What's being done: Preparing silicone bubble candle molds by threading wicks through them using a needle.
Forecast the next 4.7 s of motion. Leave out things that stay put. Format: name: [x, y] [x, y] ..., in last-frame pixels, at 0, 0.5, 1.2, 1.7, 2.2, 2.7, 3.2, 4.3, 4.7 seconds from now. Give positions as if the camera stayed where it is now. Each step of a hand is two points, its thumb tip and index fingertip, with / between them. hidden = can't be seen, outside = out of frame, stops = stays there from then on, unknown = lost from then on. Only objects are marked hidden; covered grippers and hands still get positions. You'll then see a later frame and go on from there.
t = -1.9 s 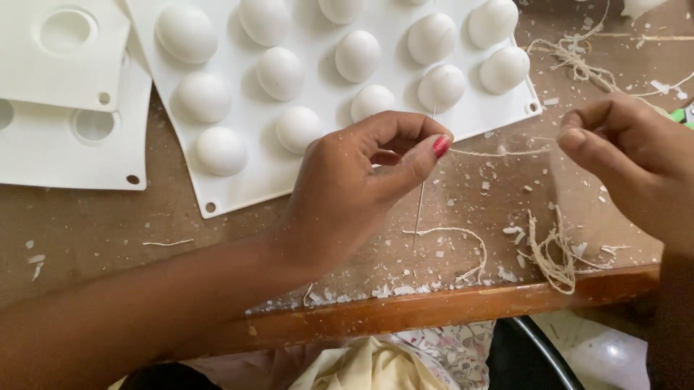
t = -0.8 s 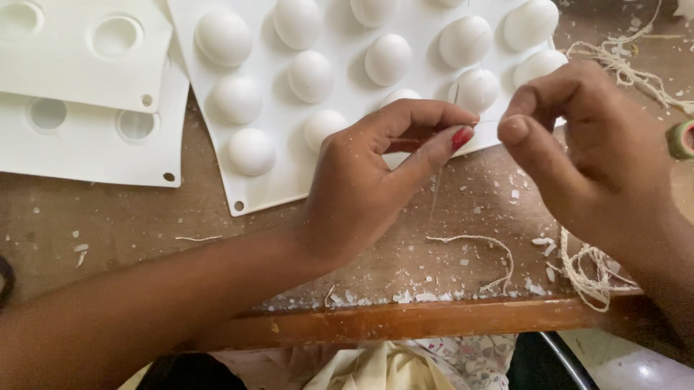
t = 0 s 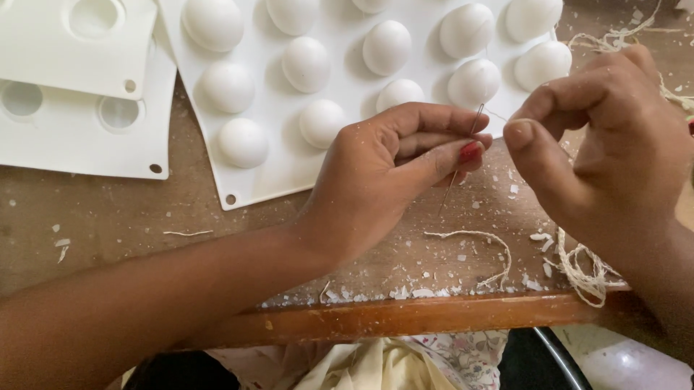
white silicone bubble mold: [363, 67] [363, 67] [363, 67] [363, 67] [363, 67] [363, 67] [397, 68] [402, 98] [419, 100]
long metal needle: [463, 155] [462, 156] [450, 169] [443, 165] [437, 162] [567, 171] [564, 142] [462, 133] [473, 141]
short cotton wick: [499, 116] [495, 123] [482, 126] [477, 112] [451, 116] [477, 106] [484, 193] [507, 215] [510, 212]
left hand: [456, 152]/[474, 121] [459, 153]/[472, 123] [462, 156]/[481, 123] [459, 114]/[472, 102] [445, 98]/[453, 102] [451, 99]/[459, 105] outside [355, 79]/[340, 16] [395, 90]/[399, 33]
right hand: [521, 123]/[544, 121] [513, 123]/[535, 120] [492, 126]/[497, 118] [472, 121]/[487, 114] [446, 189]/[419, 183] [516, 173]/[542, 164] [612, 133]/[623, 126] [466, 147]/[461, 138] [464, 154]/[468, 141]

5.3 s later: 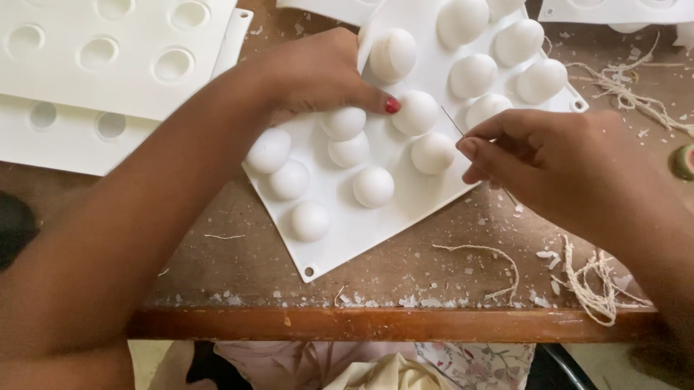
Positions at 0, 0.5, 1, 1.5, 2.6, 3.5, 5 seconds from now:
white silicone bubble mold: [410, 121] [415, 128] [422, 140] [424, 128] [428, 136] [477, 162] [502, 149]
long metal needle: [477, 155] [471, 162] [465, 162] [441, 132] [451, 143] hidden hidden
short cotton wick: [489, 234] [488, 249] [498, 253] hidden hidden hidden hidden
left hand: [394, 115]/[396, 90] [399, 116]/[413, 80] [429, 129]/[411, 74] [427, 126]/[413, 69] [439, 113]/[415, 53] [479, 109]/[452, 155] [415, 82]/[420, 54]
right hand: [472, 148]/[470, 142] [460, 152]/[463, 157] [456, 160]/[463, 177] [439, 132]/[448, 146] [528, 141]/[522, 139] [506, 115]/[502, 94] unknown

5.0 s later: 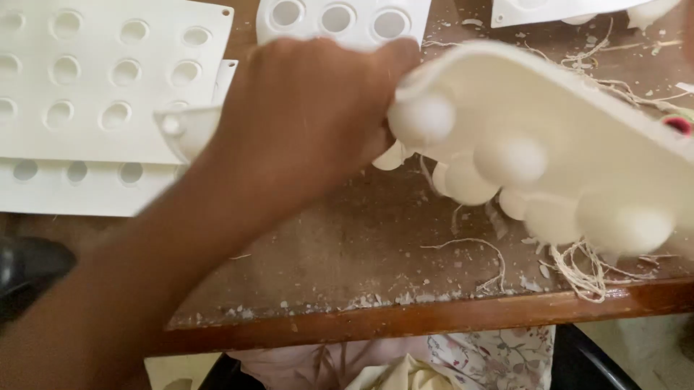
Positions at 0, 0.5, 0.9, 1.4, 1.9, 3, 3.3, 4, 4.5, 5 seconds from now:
white silicone bubble mold: [499, 146] [343, 114] [365, 117] [355, 101] stops
long metal needle: hidden hidden hidden [505, 109] hidden [488, 138] stops
short cotton wick: [580, 171] [580, 171] [580, 171] [580, 171] [630, 131] [487, 88] [482, 96] stops
left hand: [391, 97]/[393, 72] [382, 70]/[382, 36] [419, 63]/[424, 28] [502, 140]/[514, 119] [514, 162]/[530, 151] [488, 141]/[498, 124] [483, 141]/[498, 124] [489, 145]/[500, 126] [485, 143]/[499, 127] [482, 143]/[497, 126]

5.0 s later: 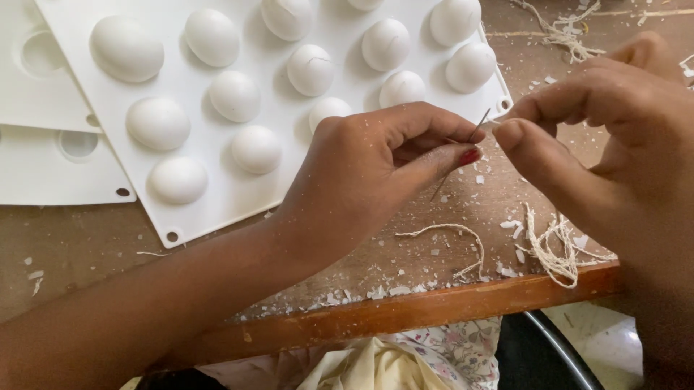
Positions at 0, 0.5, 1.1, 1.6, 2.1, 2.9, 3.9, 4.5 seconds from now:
long metal needle: [461, 154] [462, 154] [463, 157] [465, 158] [459, 133] [449, 83] [478, 132] [465, 152]
short cotton wick: [491, 121] [492, 121] [492, 122] [491, 123] [530, 75] [519, 95] [552, 119] [526, 118]
left hand: [459, 157]/[475, 135] [462, 158]/[473, 137] [463, 159]/[474, 136] [463, 160]/[474, 139] [460, 138]/[469, 108] [455, 126]/[453, 111] [479, 143]/[485, 86] [466, 148]/[474, 126]
right hand: [499, 139]/[523, 130] [500, 140]/[526, 130] [503, 139]/[524, 126] [506, 137]/[527, 129] [544, 84]/[539, 84] [539, 87]/[533, 88] [534, 122]/[568, 131] [519, 126]/[563, 125]

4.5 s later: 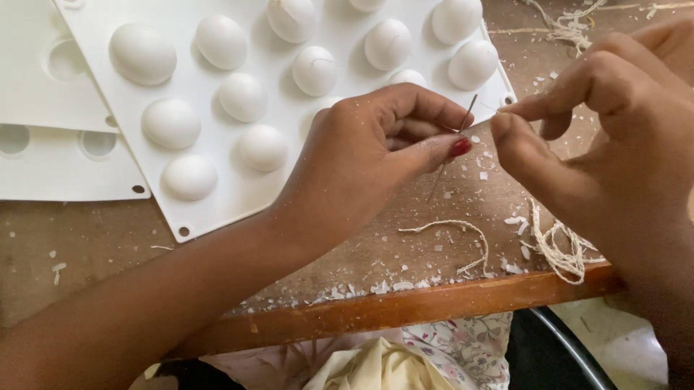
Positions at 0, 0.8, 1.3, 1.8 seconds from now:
right hand: [505, 122]/[547, 119] [502, 130]/[541, 128] [506, 128]/[550, 135] [495, 127]/[537, 131]

